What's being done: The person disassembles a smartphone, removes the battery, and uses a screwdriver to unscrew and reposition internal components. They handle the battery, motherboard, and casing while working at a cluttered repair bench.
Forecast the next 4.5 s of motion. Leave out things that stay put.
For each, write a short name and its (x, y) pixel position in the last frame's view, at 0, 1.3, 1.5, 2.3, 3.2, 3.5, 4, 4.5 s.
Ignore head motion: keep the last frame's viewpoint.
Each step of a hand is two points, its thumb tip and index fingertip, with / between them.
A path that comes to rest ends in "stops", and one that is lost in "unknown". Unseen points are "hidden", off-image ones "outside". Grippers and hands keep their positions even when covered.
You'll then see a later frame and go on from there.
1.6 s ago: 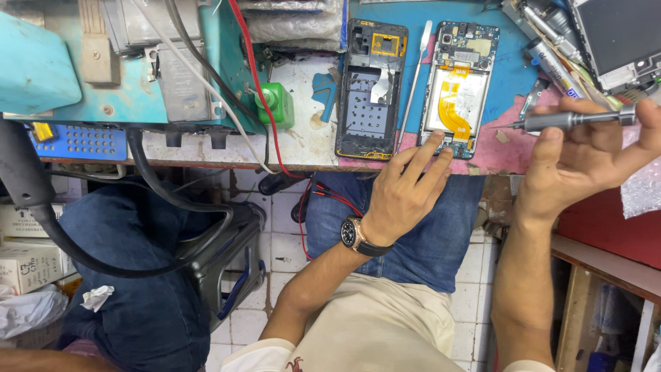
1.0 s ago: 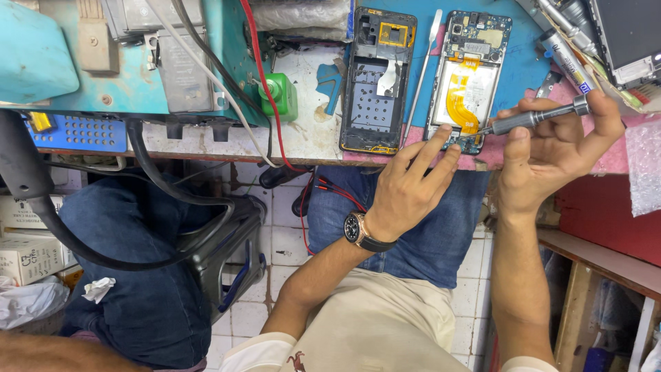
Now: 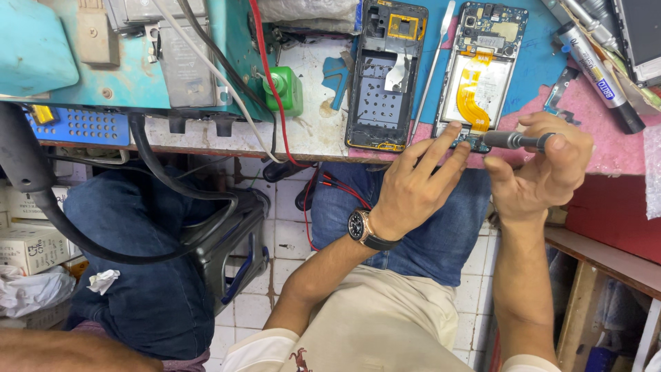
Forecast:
grey metal precision screwdriver: (512, 139) (491, 143) (494, 139) (496, 143) (509, 136) (498, 135) (544, 118) (553, 120)
right hand: (485, 169)/(555, 145) (492, 160)/(503, 140) (497, 161)/(517, 130) (490, 146)/(525, 142) (495, 148)/(550, 136) (478, 149)/(530, 138) (537, 131)/(630, 107) (540, 133)/(584, 98)

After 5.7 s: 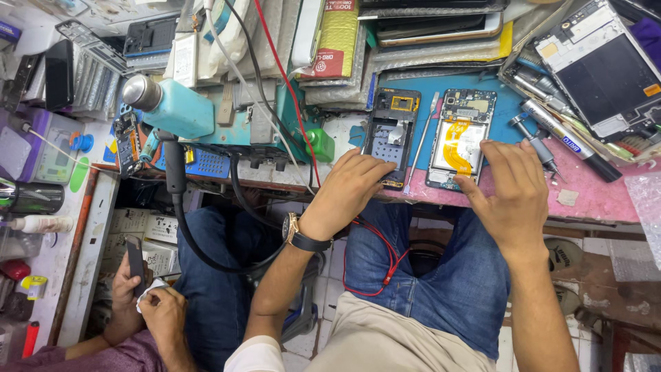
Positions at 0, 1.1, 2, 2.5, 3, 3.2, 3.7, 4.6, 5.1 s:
black phone midframe with yellow adhesive: (391, 137) (459, 133) (457, 135) (456, 140) (449, 139) (456, 144) (454, 150) (460, 91) (477, 68)
open smartphone with battery and orange flex cable: (461, 139) (461, 139) (461, 139) (455, 142) (448, 141) (453, 146) (451, 152) (456, 93) (473, 71)
left hand: (378, 187)/(393, 165) (451, 133)/(451, 120) (468, 79)/(458, 80) (447, 83)/(450, 91) (438, 75)/(443, 83) (434, 74)/(446, 92) (431, 86)/(443, 102) (427, 90)/(429, 104) (430, 102)/(430, 112)
right hand: (456, 177)/(486, 143) (462, 177)/(477, 159) (460, 192)/(464, 173) (477, 173)/(485, 153) (477, 92)/(465, 110) (483, 70)/(475, 94) (479, 79)/(473, 108) (491, 77)/(471, 86) (493, 74)/(475, 73)

